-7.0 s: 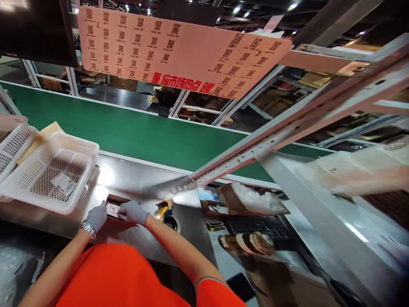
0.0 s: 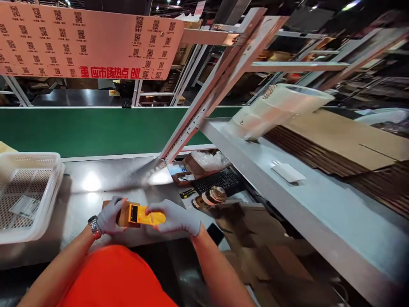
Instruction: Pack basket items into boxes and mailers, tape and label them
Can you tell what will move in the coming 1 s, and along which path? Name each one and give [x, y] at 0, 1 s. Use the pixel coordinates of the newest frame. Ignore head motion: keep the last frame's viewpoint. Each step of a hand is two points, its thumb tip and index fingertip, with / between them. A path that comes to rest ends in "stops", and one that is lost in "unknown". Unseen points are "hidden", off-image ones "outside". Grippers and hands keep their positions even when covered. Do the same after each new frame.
small brown cardboard box: [119, 215] [91, 232]
yellow tape dispenser with tape roll: [146, 218] [92, 223]
left hand: [124, 230]/[128, 199] [85, 244]/[82, 213]
right hand: [156, 228]/[145, 218] [98, 234]/[91, 222]

